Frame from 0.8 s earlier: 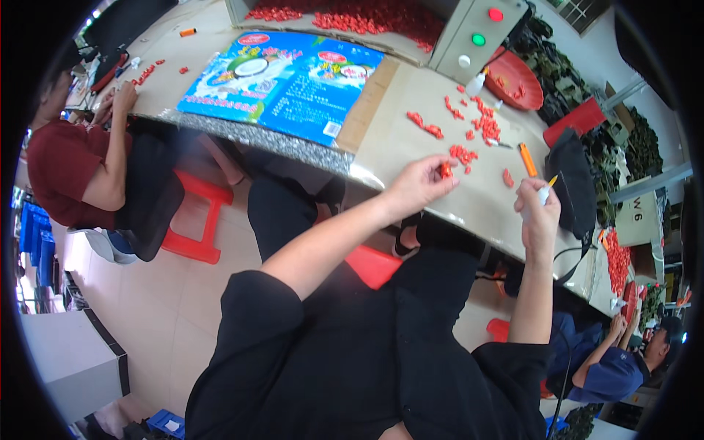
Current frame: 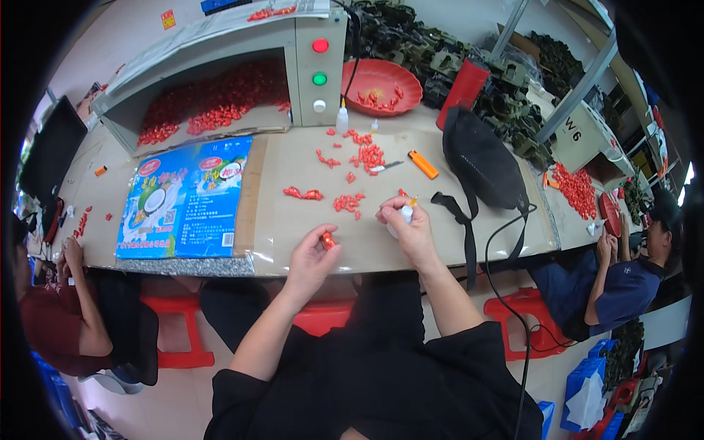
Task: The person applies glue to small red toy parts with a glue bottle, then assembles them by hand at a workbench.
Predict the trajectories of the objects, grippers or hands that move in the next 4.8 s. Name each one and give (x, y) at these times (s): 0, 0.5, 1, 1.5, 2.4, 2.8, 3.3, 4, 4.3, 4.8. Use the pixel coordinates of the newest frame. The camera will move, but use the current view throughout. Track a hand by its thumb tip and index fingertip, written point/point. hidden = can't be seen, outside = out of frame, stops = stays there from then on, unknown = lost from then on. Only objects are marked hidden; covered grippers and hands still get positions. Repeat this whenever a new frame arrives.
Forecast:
small red toy part: (328, 240) (341, 246) (343, 248) (346, 244) (350, 246) (350, 247) (349, 246) (347, 250) (348, 244) (345, 243)
white glue bottle with yellow nozzle: (405, 214) (380, 250) (374, 251) (378, 245) (382, 247) (382, 243) (381, 242) (378, 244) (381, 238) (374, 237)
left hand: (342, 249)/(339, 229) (349, 256)/(344, 231) (351, 257)/(345, 236) (345, 255)/(349, 237) (345, 253)/(346, 241) (344, 251)/(345, 244) (345, 248)/(347, 239) (348, 256)/(345, 246) (345, 247)/(346, 240) (345, 247)/(351, 234)
right hand: (387, 211)/(387, 209) (357, 253)/(356, 247) (353, 255)/(353, 246) (357, 249)/(357, 243) (361, 251)/(361, 241) (360, 248)/(361, 244) (359, 248)/(361, 245) (358, 252)/(359, 252) (360, 245)/(361, 243) (355, 243)/(356, 243)

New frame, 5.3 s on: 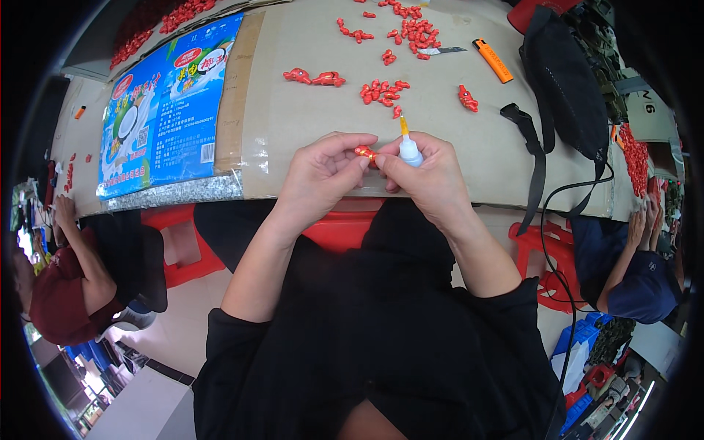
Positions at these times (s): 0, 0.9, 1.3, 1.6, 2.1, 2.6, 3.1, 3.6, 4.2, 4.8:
small red toy part: (366, 154) (367, 152) (367, 152) (367, 148) (369, 147) (366, 147) (369, 154) (368, 146) (425, 153) (448, 115)
white glue bottle with yellow nozzle: (409, 150) (408, 147) (407, 146) (410, 143) (412, 142) (410, 141) (412, 149) (412, 147) (510, 87) (473, 61)
left hand: (367, 164)/(378, 144) (372, 159)/(380, 139) (370, 158)/(380, 139) (369, 155)/(379, 135) (371, 158)/(378, 136) (369, 157)/(378, 134) (368, 163)/(377, 145) (367, 159)/(374, 139) (411, 156)/(421, 149) (438, 121)/(446, 118)
right hand: (382, 156)/(383, 158) (382, 154)/(381, 155) (382, 154)/(381, 153) (385, 152)/(382, 151) (387, 150)/(385, 150) (385, 150)/(384, 148) (384, 155)/(386, 148) (381, 153)/(383, 146) (515, 72)/(505, 74) (458, 65)/(475, 55)

